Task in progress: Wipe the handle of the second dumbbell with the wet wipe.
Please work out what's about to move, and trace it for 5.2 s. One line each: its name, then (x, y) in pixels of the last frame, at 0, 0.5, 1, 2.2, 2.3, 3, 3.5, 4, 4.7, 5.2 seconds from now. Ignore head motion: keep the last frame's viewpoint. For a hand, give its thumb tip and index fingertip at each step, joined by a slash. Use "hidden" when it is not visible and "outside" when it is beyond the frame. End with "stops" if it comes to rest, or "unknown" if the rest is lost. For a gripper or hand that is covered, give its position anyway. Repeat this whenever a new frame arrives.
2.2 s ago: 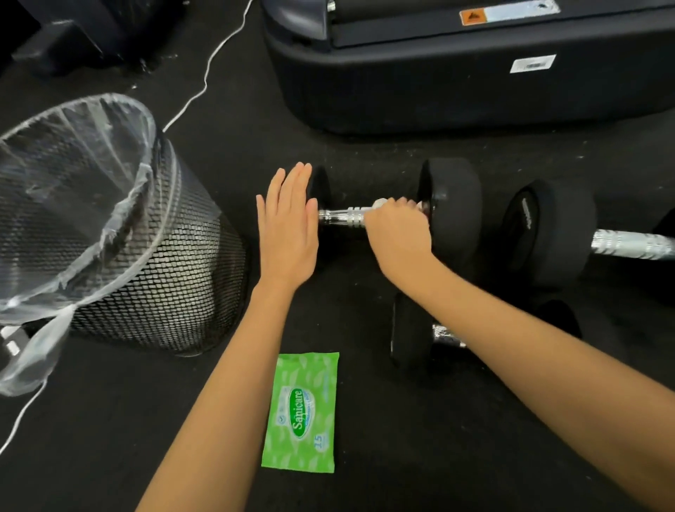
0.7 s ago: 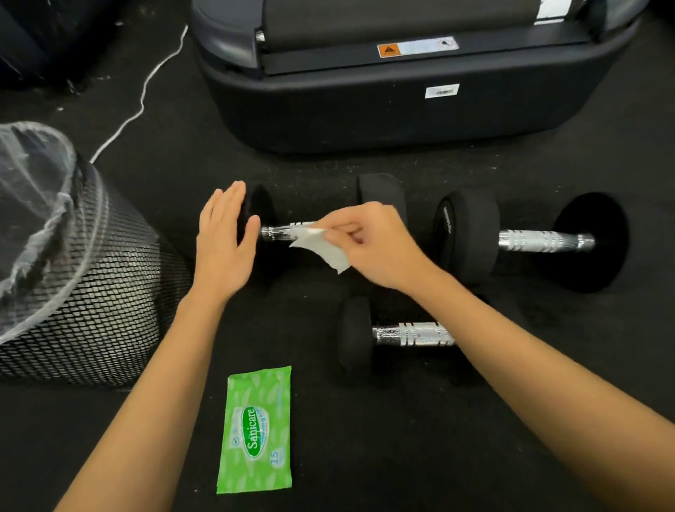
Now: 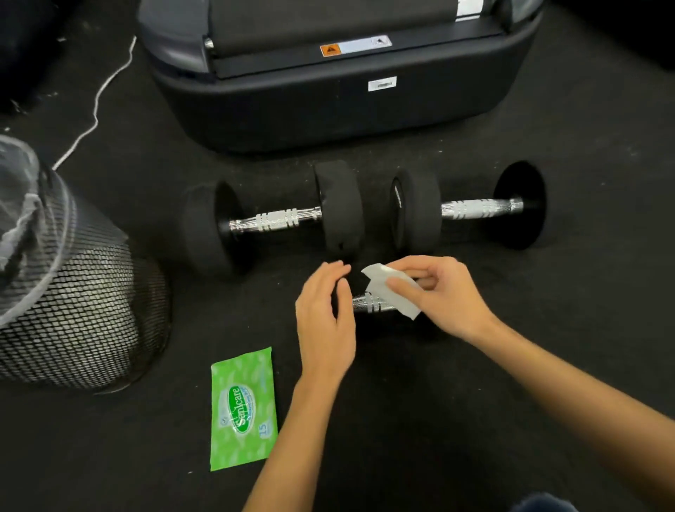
white wet wipe: (390, 288) (367, 300) (361, 299) (372, 305) (369, 302) (356, 297) (359, 300) (354, 300) (384, 295) (398, 302)
left hand: (340, 282)/(349, 266) (340, 314)/(334, 277) (340, 314)/(334, 278) (339, 311)/(333, 274) (339, 309)/(333, 273) (338, 304)/(332, 270) (337, 312)/(332, 273) (339, 315)/(333, 276) (340, 313)/(335, 275) (373, 303)/(368, 270)
right hand: (390, 280)/(380, 269) (378, 323)/(359, 302) (378, 311)/(354, 292) (395, 324)/(362, 306) (390, 323)/(358, 304) (371, 308)/(347, 292) (375, 304)/(350, 289) (362, 296)/(345, 294) (394, 312)/(366, 290) (397, 286)/(383, 278)

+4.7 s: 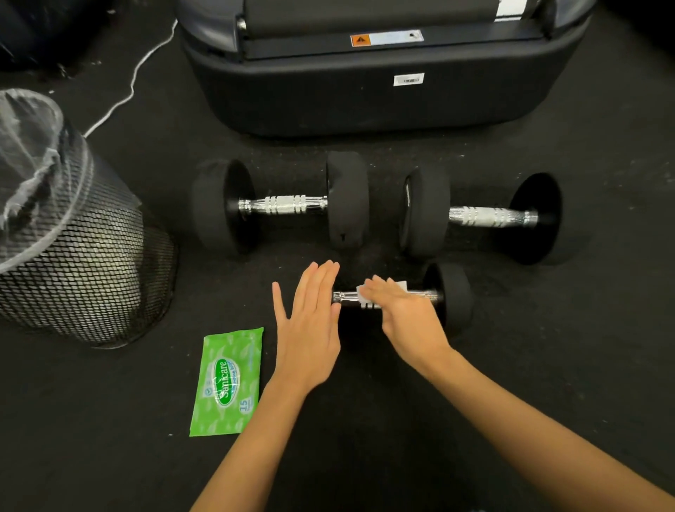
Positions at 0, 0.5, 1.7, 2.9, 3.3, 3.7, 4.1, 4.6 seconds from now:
white wet wipe: (380, 291) (389, 299) (412, 293) (416, 301) stops
left hand: (331, 303)/(332, 265) (364, 296)/(364, 263) (430, 315)/(431, 289) (400, 333)/(422, 293) (404, 322)/(422, 288) (402, 322)/(419, 280) (404, 318)/(417, 281) (403, 330)/(423, 291)
right hand: (387, 310)/(362, 284) (391, 283)/(377, 273) (453, 275)/(460, 262) (452, 279)/(462, 265) (453, 276)/(454, 269) (453, 275)/(458, 264) stops

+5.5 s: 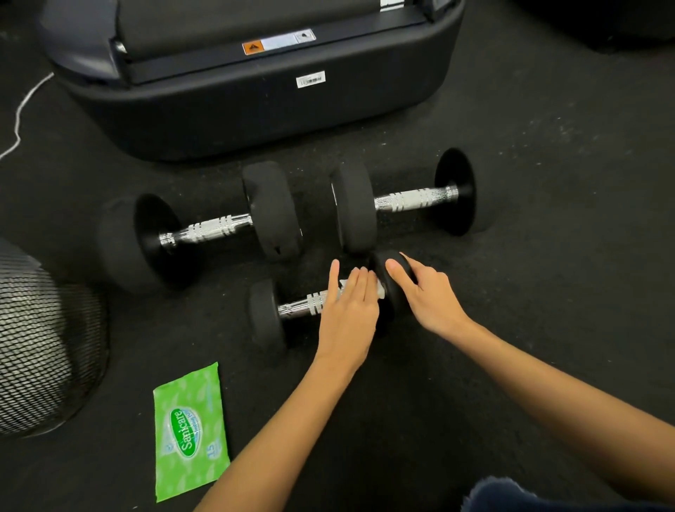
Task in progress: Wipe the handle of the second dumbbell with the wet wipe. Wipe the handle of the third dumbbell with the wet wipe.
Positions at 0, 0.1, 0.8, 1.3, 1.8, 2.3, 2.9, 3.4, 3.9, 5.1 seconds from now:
white wet wipe: (364, 288) (366, 290) (346, 291) (347, 289) (345, 288) (365, 297) (353, 254) (412, 223) (377, 200) (384, 200)
left hand: (354, 313)/(363, 275) (351, 316)/(363, 279) (325, 317)/(348, 280) (326, 323)/(345, 278) (329, 321)/(343, 281) (339, 336)/(362, 296) (345, 260)/(360, 241) (417, 239)/(410, 211) (382, 209)/(359, 164) (381, 217)/(364, 163)
right hand: (388, 262)/(390, 256) (389, 262)/(388, 258) (386, 252)/(388, 253) (387, 253)/(387, 257) (387, 255)/(392, 257) (388, 258)/(395, 251) (400, 229)/(390, 241) (413, 216)/(400, 216) (391, 208)/(374, 192) (399, 198)/(385, 189)

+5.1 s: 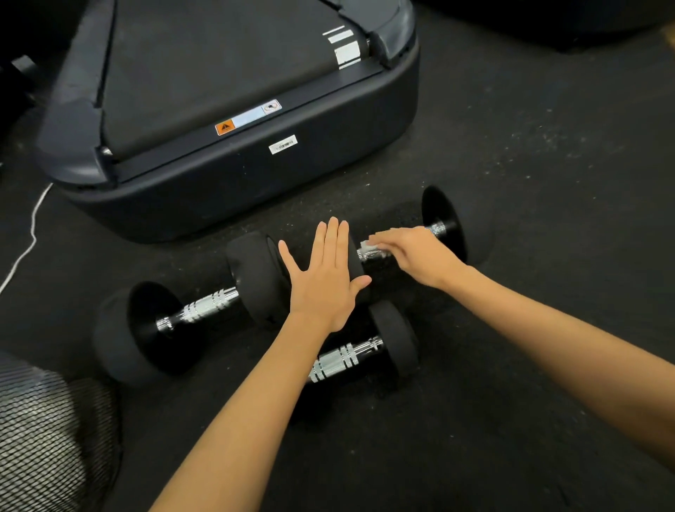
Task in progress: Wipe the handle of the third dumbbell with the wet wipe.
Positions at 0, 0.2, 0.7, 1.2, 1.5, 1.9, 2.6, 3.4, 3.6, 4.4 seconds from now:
right hand: (385, 245)/(370, 238) (372, 248)/(359, 242) (404, 263)/(374, 247) (404, 266)/(374, 250) (389, 259)/(365, 240) (388, 251)/(367, 238) (395, 252)/(375, 241) (398, 263)/(371, 243) (395, 273)/(365, 252) (387, 259)/(361, 239)

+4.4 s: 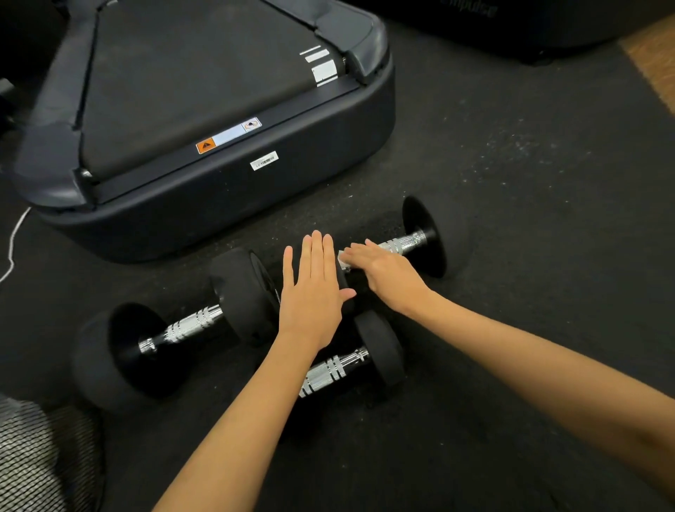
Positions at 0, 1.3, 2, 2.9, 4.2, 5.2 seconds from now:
white wet wipe: (347, 259) (391, 256) (404, 216) (405, 238) (411, 246) (415, 250)
left hand: (353, 285)/(323, 235) (384, 264)/(350, 219) (392, 223)/(398, 200) (407, 256)/(418, 219) (411, 241)/(409, 230) (407, 250)/(412, 243)
right hand: (371, 269)/(345, 251) (396, 246)/(383, 240) (436, 212)/(439, 188) stops

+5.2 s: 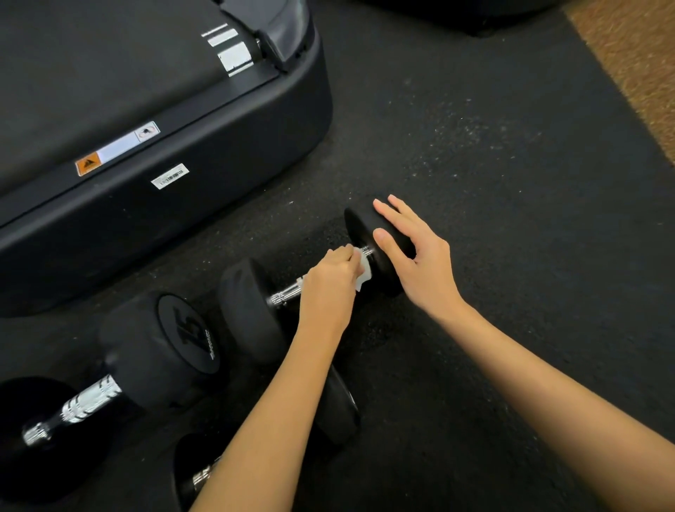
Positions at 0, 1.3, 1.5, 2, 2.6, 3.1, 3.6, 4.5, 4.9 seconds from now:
white wet wipe: (361, 269) (365, 266) (358, 268) (363, 266) (352, 268) (262, 361) (227, 413) (199, 430) (183, 464)
left hand: (353, 270)/(357, 261) (359, 264)/(362, 254) (354, 255)/(351, 246) (358, 278)/(355, 240) (335, 273)/(338, 258) (254, 344)/(274, 337) (202, 406)/(235, 392) (194, 447)/(140, 404) (200, 474)/(153, 435)
right hand: (379, 229)/(379, 199) (380, 232)/(380, 200) (379, 230)/(379, 198) (382, 234)/(380, 201) (376, 232)/(378, 200) (251, 359)/(253, 340) (212, 423)/(218, 403) (225, 414)/(213, 376) (174, 456)/(175, 431)

